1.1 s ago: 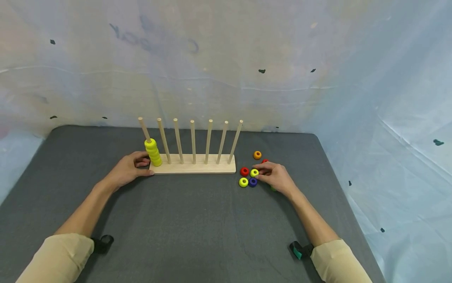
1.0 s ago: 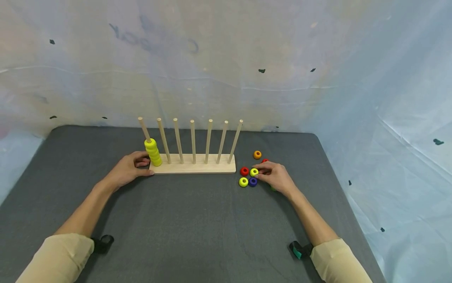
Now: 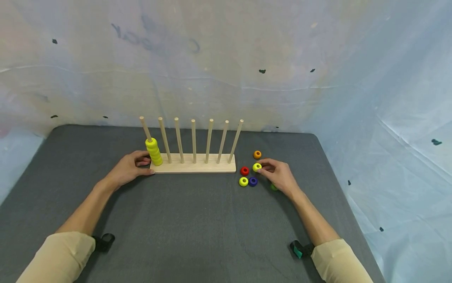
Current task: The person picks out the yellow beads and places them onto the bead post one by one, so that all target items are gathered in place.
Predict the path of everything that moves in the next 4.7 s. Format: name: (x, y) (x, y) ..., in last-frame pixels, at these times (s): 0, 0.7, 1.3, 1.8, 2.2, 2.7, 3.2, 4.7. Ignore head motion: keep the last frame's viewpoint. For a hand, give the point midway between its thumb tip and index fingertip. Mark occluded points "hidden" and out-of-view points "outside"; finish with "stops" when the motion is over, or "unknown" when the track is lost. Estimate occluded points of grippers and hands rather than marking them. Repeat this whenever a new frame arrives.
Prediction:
yellow bead: (257, 167) (259, 158) (258, 146) (256, 137) (254, 130) (250, 120) (243, 113) (197, 109)
right hand: (254, 168) (257, 157) (256, 147) (254, 137) (251, 130) (247, 121) (240, 114) (193, 111)

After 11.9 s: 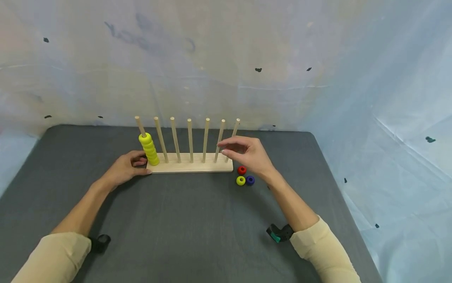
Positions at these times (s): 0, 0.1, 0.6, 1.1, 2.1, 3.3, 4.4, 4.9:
yellow bead: (241, 181) (241, 181) (241, 181) (241, 181) (241, 181) (240, 180) (241, 166) (235, 158)
right hand: (218, 150) (221, 152) (229, 162) (235, 170) (239, 179) (236, 181) (236, 168) (231, 161)

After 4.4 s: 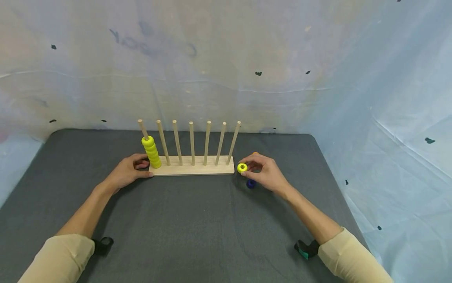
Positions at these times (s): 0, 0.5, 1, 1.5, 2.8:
yellow bead: (242, 167) (236, 160) (228, 155) (219, 148) (196, 123)
right hand: (238, 170) (232, 163) (224, 157) (216, 151) (191, 126)

